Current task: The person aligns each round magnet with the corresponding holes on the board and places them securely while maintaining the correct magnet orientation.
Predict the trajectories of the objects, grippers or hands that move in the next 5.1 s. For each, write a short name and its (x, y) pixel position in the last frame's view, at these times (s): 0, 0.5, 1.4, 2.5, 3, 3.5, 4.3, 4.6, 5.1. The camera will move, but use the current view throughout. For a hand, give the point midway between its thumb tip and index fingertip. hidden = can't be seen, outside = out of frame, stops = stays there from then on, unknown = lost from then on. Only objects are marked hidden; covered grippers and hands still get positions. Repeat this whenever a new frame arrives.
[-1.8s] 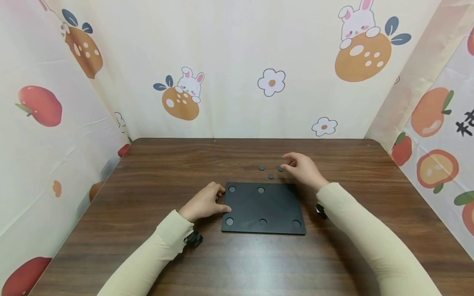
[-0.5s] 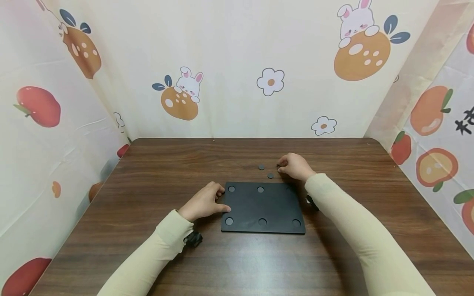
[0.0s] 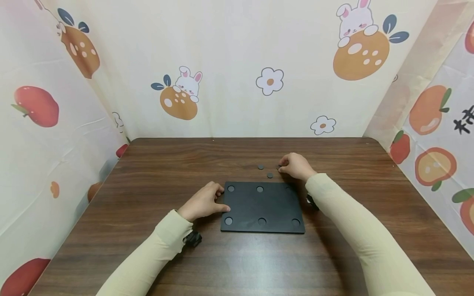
small round dark magnet: (278, 168) (279, 167) (278, 168) (274, 178) (268, 190) (264, 207) (261, 221) stops
right hand: (280, 168) (280, 168) (281, 168) (275, 181) (270, 194) (264, 211) (263, 226) stops

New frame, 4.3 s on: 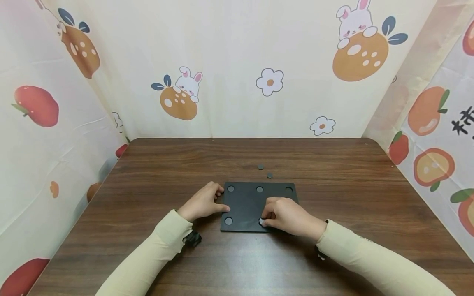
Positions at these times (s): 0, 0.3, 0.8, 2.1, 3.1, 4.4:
right hand: (263, 226) (263, 226) (262, 226) (264, 210) (275, 169) (270, 171)

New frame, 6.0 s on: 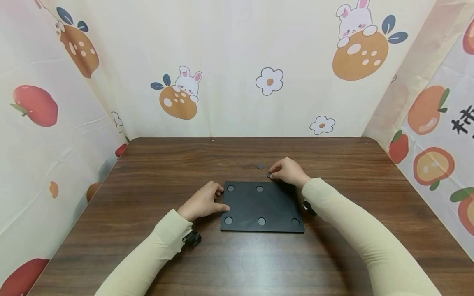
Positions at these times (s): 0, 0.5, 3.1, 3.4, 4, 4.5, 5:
small round dark magnet: (269, 175) (269, 175) (284, 180) (286, 185) (288, 188) stops
right hand: (270, 176) (271, 176) (286, 183) (288, 187) (290, 189) stops

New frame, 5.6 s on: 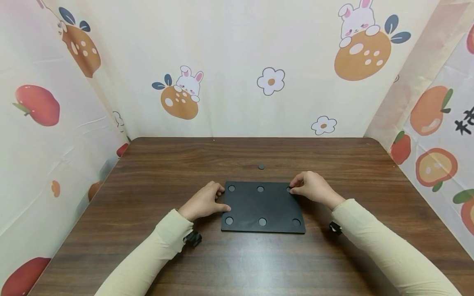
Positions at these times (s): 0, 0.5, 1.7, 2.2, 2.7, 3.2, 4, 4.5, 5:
right hand: (292, 191) (290, 188) (276, 163) (267, 159) (264, 158) (262, 161) (262, 166) stops

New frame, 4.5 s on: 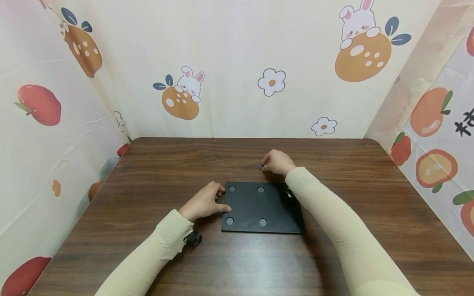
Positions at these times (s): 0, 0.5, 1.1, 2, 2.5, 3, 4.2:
small round dark magnet: (261, 168) (261, 168) (262, 169) (264, 167) (271, 170) (280, 174) (296, 188)
right hand: (262, 168) (262, 168) (262, 168) (266, 167) (273, 172) (283, 175) (299, 192)

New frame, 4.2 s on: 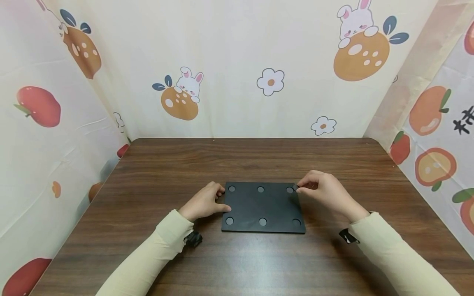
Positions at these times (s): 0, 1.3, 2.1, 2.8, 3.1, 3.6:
small round dark magnet: (295, 187) (297, 208) (297, 219) stops
right hand: (299, 191) (300, 213) (300, 222) stops

